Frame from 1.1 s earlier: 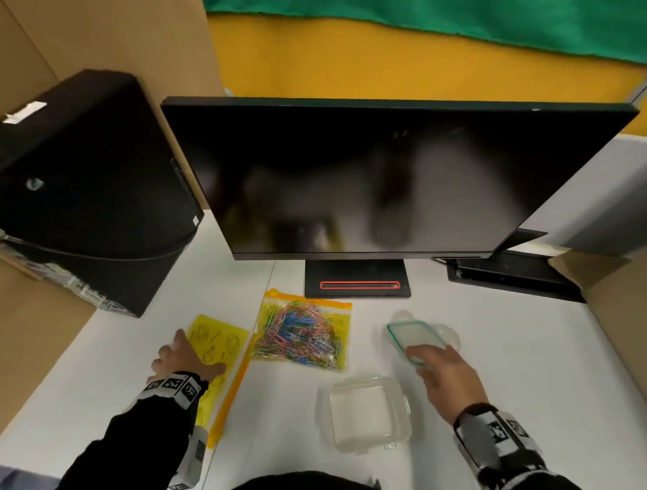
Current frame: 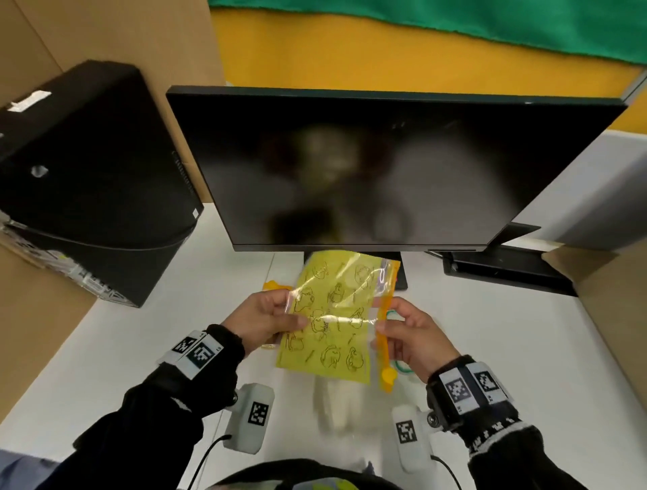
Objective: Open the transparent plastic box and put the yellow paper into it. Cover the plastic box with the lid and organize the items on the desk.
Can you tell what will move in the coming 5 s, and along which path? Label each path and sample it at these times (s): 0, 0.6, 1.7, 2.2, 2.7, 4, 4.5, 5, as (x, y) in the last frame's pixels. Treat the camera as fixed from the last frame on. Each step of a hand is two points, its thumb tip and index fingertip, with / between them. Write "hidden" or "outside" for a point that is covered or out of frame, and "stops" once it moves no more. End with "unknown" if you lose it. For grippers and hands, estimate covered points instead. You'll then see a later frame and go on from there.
yellow zip pouch with orange seal: (336, 317) (367, 343) (369, 413) (368, 397) (360, 394) (371, 385) stops
clear lid with green rim: (398, 349) (398, 349) (398, 349) (398, 349) (398, 349) (374, 373) stops
transparent plastic box: (349, 402) (349, 402) hidden (368, 390) (364, 392) (372, 391) stops
left hand: (309, 324)/(310, 318) (317, 333)/(348, 302) (326, 426)/(336, 426) (350, 398)/(342, 391) (344, 395)/(356, 376) (351, 402)/(353, 373) (333, 358)/(333, 361) (340, 375)/(332, 364)
right hand: (377, 325)/(369, 309) (373, 342)/(371, 306) (373, 379)/(374, 369) (368, 425)/(367, 390) (378, 388)/(380, 384) (410, 367)/(405, 373) (405, 364)/(407, 362) (401, 378)/(404, 377)

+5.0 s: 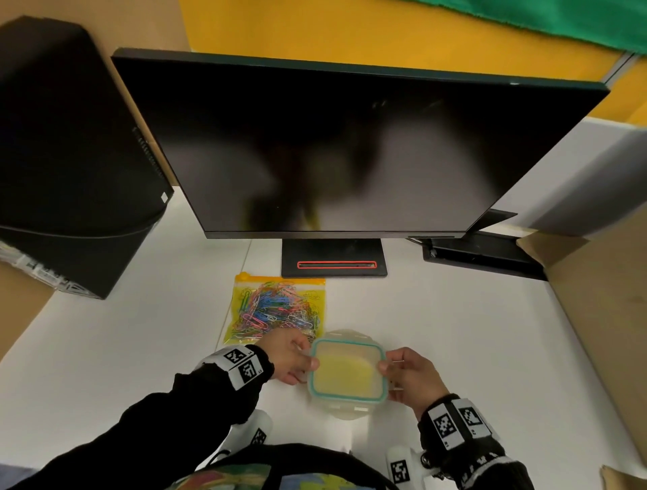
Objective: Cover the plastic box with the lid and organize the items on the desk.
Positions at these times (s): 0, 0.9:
left hand: (319, 364)/(311, 353) (319, 361)/(308, 368)
right hand: (379, 365)/(382, 364) (373, 360)/(386, 382)

